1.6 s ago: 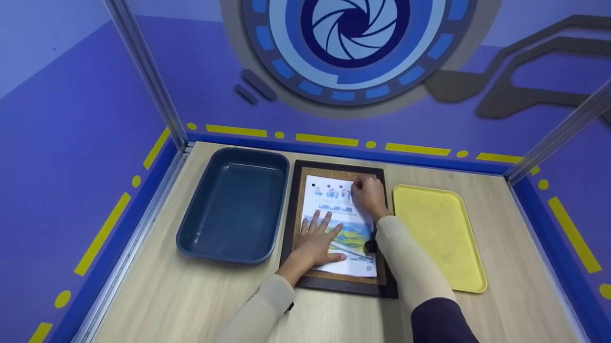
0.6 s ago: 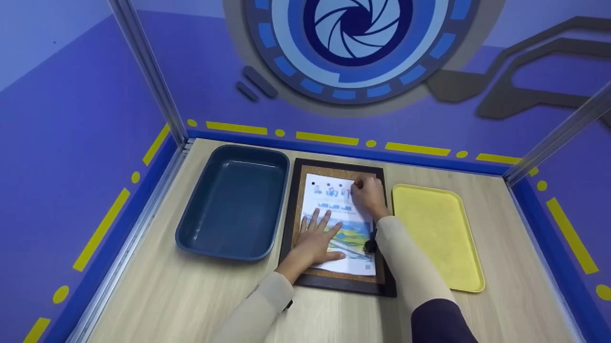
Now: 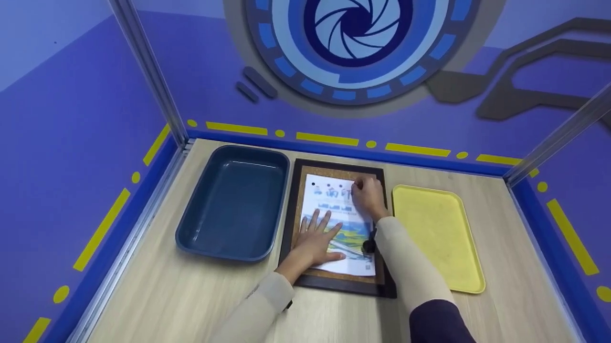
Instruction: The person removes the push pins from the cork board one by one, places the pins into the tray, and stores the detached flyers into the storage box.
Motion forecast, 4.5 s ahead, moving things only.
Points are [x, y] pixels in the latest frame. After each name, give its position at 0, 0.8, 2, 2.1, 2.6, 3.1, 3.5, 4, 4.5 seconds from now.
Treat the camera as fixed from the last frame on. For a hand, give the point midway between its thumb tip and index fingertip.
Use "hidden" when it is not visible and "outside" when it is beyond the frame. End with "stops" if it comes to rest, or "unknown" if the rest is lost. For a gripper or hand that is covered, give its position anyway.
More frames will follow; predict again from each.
black push pin: [353, 186] [355, 186] [355, 185] [355, 185] [356, 186] [355, 189] [356, 189] [357, 192] [392, 202]
right hand: [358, 189] [358, 189] [359, 190] [359, 190] [359, 190] [362, 191] [359, 192] [361, 196] [394, 207]

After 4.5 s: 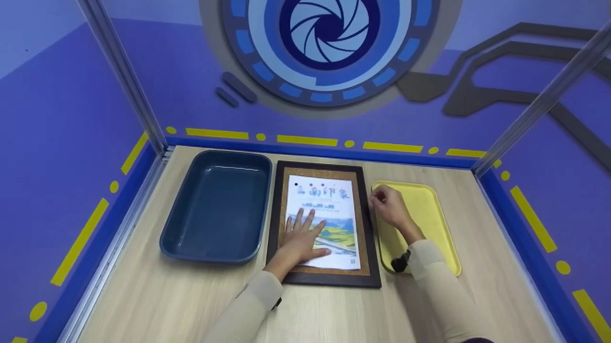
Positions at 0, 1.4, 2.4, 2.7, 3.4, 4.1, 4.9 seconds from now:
black push pin: [371, 196] [386, 211] stops
right hand: [374, 201] [390, 212] [341, 191] [333, 189] [327, 189] stops

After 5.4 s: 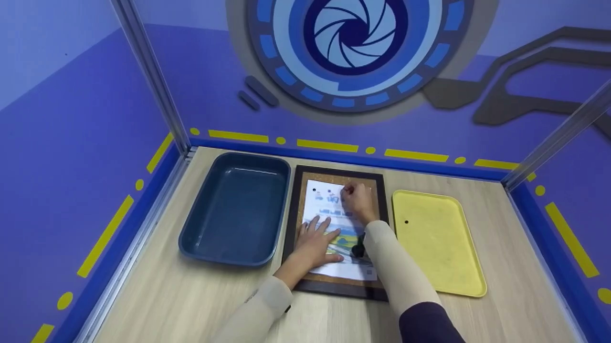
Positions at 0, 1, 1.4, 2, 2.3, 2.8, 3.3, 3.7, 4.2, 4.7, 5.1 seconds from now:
blue push pin: [342, 191] [342, 192] [343, 192] [346, 196] [367, 201] [412, 219] [412, 226] stops
right hand: [346, 195] [346, 196] [346, 198] [350, 199] [370, 205] [415, 220] [415, 227] [415, 227] [413, 222] [375, 205] [352, 197]

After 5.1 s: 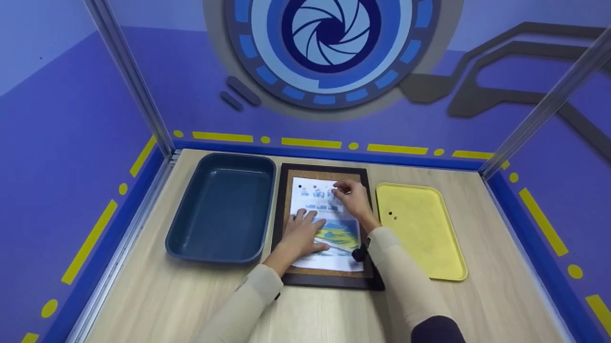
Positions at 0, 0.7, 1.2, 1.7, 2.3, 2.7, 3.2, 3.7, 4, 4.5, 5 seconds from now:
purple push pin: [315, 187] [315, 187] [315, 187] [315, 187] [315, 187] [316, 187] [316, 187] [316, 188] [316, 189] [324, 191] [362, 197]
right hand: [337, 192] [322, 191] [320, 193] [319, 192] [320, 190] [320, 190] [321, 190] [321, 190] [320, 192] [327, 195] [361, 202]

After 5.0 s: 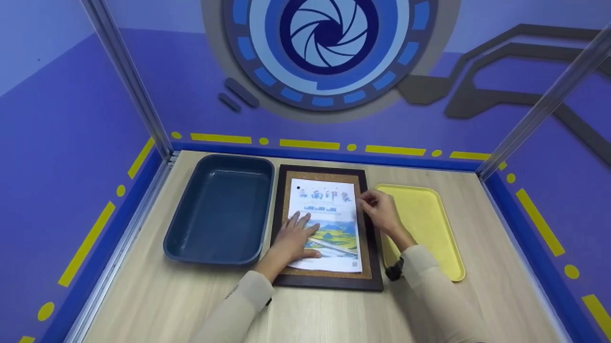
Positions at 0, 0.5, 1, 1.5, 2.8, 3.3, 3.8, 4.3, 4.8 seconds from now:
purple push pin: [360, 198] [394, 209] [396, 217] stops
right hand: [360, 203] [397, 211] [401, 219] [400, 219] [355, 197] [324, 194] [311, 191] [306, 191] [304, 191]

